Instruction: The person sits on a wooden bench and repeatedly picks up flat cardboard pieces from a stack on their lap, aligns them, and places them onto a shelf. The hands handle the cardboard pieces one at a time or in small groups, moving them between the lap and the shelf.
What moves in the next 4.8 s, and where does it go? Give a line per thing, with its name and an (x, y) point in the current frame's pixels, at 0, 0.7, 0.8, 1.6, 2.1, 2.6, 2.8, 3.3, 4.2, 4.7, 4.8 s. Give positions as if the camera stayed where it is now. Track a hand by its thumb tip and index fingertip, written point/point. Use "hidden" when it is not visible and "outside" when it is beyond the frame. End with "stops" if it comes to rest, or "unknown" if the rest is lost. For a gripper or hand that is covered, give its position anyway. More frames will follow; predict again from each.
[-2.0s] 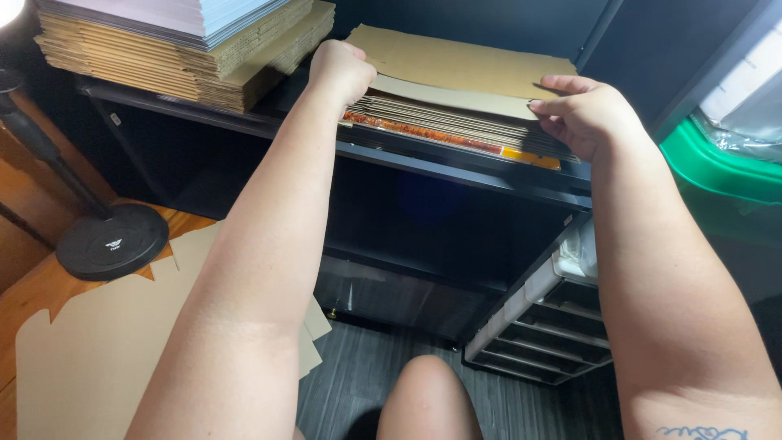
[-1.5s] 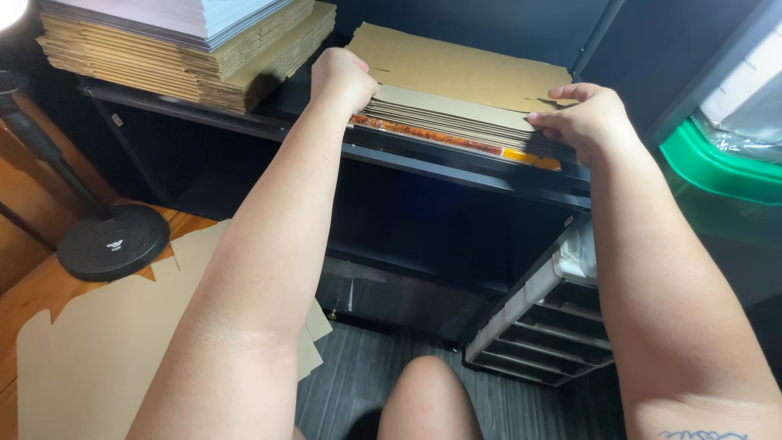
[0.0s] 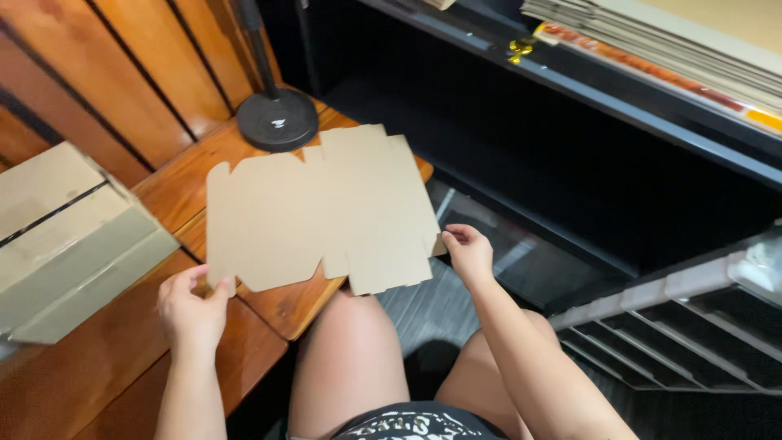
die-cut cardboard box blank: (328, 214) (319, 213) (319, 213) (318, 212) (317, 214) (317, 210) (319, 209) (320, 213) (315, 210) (343, 207) (361, 201)
left hand: (229, 284)/(207, 270) (237, 284)/(204, 269) (238, 283)/(202, 270) (214, 271)/(196, 267) (217, 271)/(195, 269) (213, 271)/(195, 268) (209, 270)/(197, 271) (216, 267)/(213, 268) (182, 253)/(204, 238) (284, 212)/(316, 196) (304, 205)/(342, 193)
right hand: (445, 236)/(448, 228) (431, 235)/(443, 227) (433, 235)/(443, 227) (436, 233)/(445, 225) (432, 231)/(448, 217) (422, 243)/(431, 226) (422, 247)/(432, 229) (422, 245)/(431, 233) (418, 257)/(425, 242) stops

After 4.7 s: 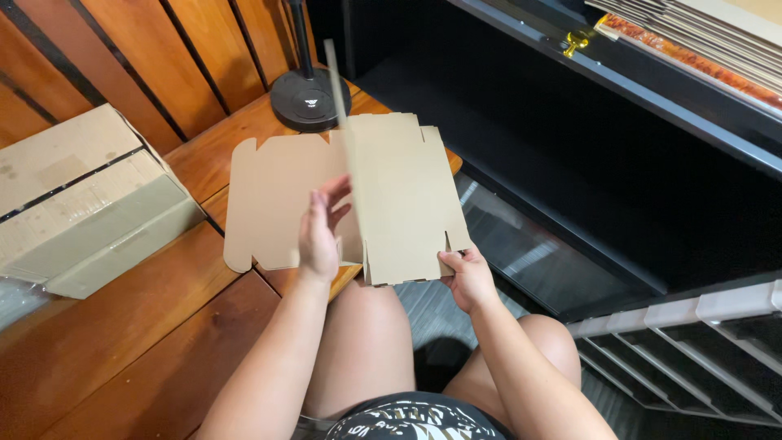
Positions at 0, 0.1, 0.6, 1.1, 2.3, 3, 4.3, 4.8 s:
die-cut cardboard box blank: (373, 193) (391, 188) (414, 195) (418, 194) (404, 181) (431, 196) outside outside
left hand: (313, 193)/(345, 180) (335, 187)/(372, 179) (383, 218)/(362, 203) (393, 212)/(379, 202) (361, 182)/(345, 175) (317, 206)/(306, 189) outside outside
right hand: (441, 251)/(447, 237) (441, 251)/(447, 238) (441, 253)/(447, 238) (448, 252)/(453, 234) (446, 246)/(462, 238) (519, 272)/(534, 251) outside outside

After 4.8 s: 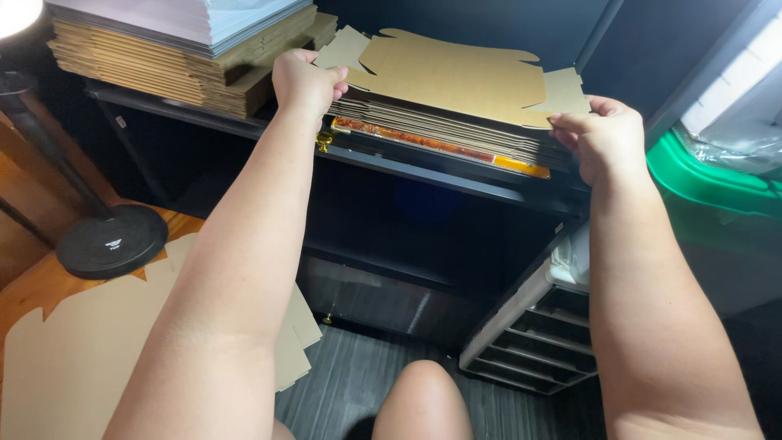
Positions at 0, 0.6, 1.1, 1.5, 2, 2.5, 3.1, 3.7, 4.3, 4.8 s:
die-cut cardboard box blank: (452, 77) (450, 88) (444, 95) (444, 95) (444, 95) (444, 95) hidden hidden hidden hidden
left hand: (342, 72)/(313, 54) (347, 83)/(318, 70) (337, 77)/(298, 73) (276, 216)/(259, 203) (90, 411)/(65, 410) outside outside outside outside outside
right hand: (551, 116)/(575, 98) (547, 131)/(576, 109) (552, 120)/(581, 106) (480, 166)/(461, 160) (359, 323)/(343, 279) (319, 326)/(324, 314) (305, 332)/(319, 322) (306, 321)/(317, 312) (295, 338)/(309, 313) (316, 334)/(329, 311)

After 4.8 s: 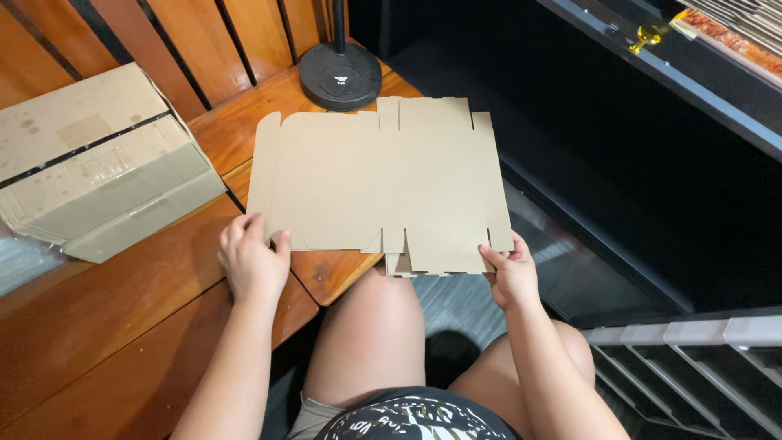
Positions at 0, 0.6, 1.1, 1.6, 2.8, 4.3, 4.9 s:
die-cut cardboard box blank: (389, 185) (394, 186) (401, 185) (433, 185) (387, 188) (431, 148) (427, 150)
left hand: (286, 234)/(264, 219) (295, 206)/(274, 209) (290, 200)/(276, 201) (326, 215)/(314, 197) (328, 219)/(320, 198) (401, 163)/(379, 168) (356, 167)/(308, 145)
right hand: (481, 246)/(500, 230) (484, 249)/(503, 232) (491, 247)/(508, 231) (532, 229)/(549, 212) (442, 221)/(446, 212) (514, 230)/(515, 225) (472, 223)/(504, 187)

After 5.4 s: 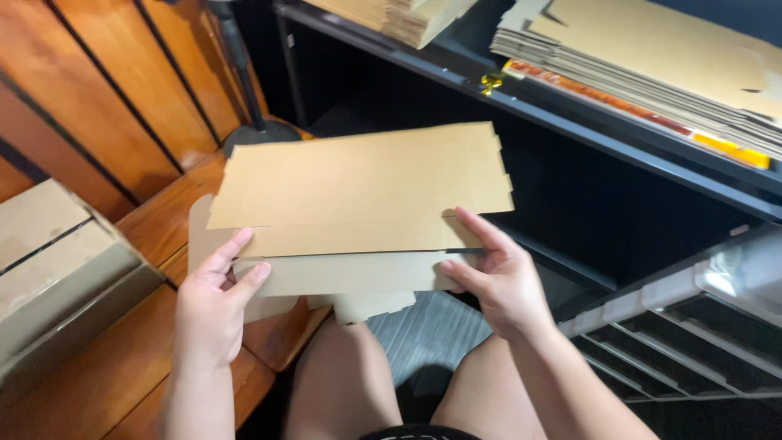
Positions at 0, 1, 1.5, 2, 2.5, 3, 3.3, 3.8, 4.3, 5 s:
die-cut cardboard box blank: (364, 205) (691, 8) (690, 15) (665, 28) (664, 28) (665, 32) (642, 52) stops
die-cut cardboard box blank: (336, 303) (336, 303) (336, 303) (336, 303) (336, 303) (336, 303) (336, 303) (336, 303) (308, 244) (308, 244)
left hand: (266, 268)/(243, 229) (565, 22)/outside (579, 12)/outside (569, 25)/(552, 3) (544, 37)/(540, 14) (528, 30)/(536, 3) (519, 72)/(518, 52) (256, 258)/(238, 244) (230, 321)/(192, 308) (207, 312)/(189, 304)
right hand: (442, 266)/(460, 209) outside (777, 78)/outside (750, 86)/(779, 66) (748, 97)/(777, 82) (756, 96)/outside (728, 83)/(747, 79) (476, 222)/(475, 212) (424, 267)/(424, 264) (416, 267)/(429, 258)

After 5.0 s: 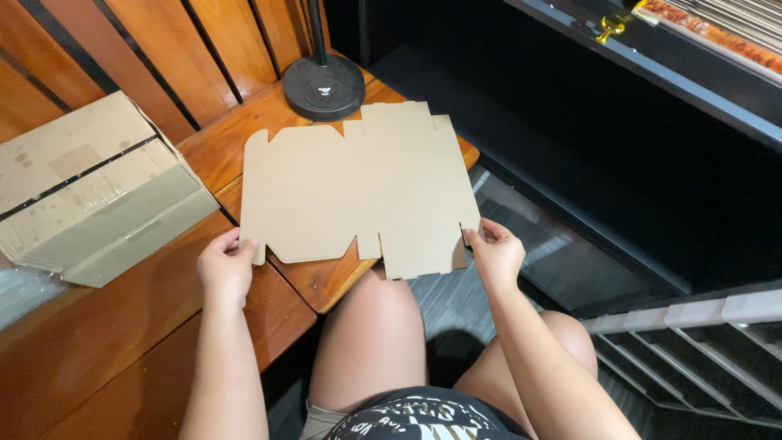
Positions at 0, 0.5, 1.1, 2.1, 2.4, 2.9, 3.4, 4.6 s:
die-cut cardboard box blank: (359, 192) (358, 192) (359, 191) (363, 191) (365, 196) (367, 195) (367, 194) (438, 187)
left hand: (254, 245)/(239, 235) (248, 240)/(231, 230) (256, 239)/(237, 227) (250, 234)/(237, 223) (254, 238)/(245, 227) (258, 244)/(248, 231) (245, 225)/(247, 222) (393, 204)/(382, 196)
right hand: (466, 232)/(481, 225) (469, 227)/(482, 218) (470, 221)/(481, 212) (463, 238)/(484, 219) (462, 242)/(483, 224) (461, 244)/(475, 230) (452, 254)/(461, 242) (451, 256)/(459, 247)

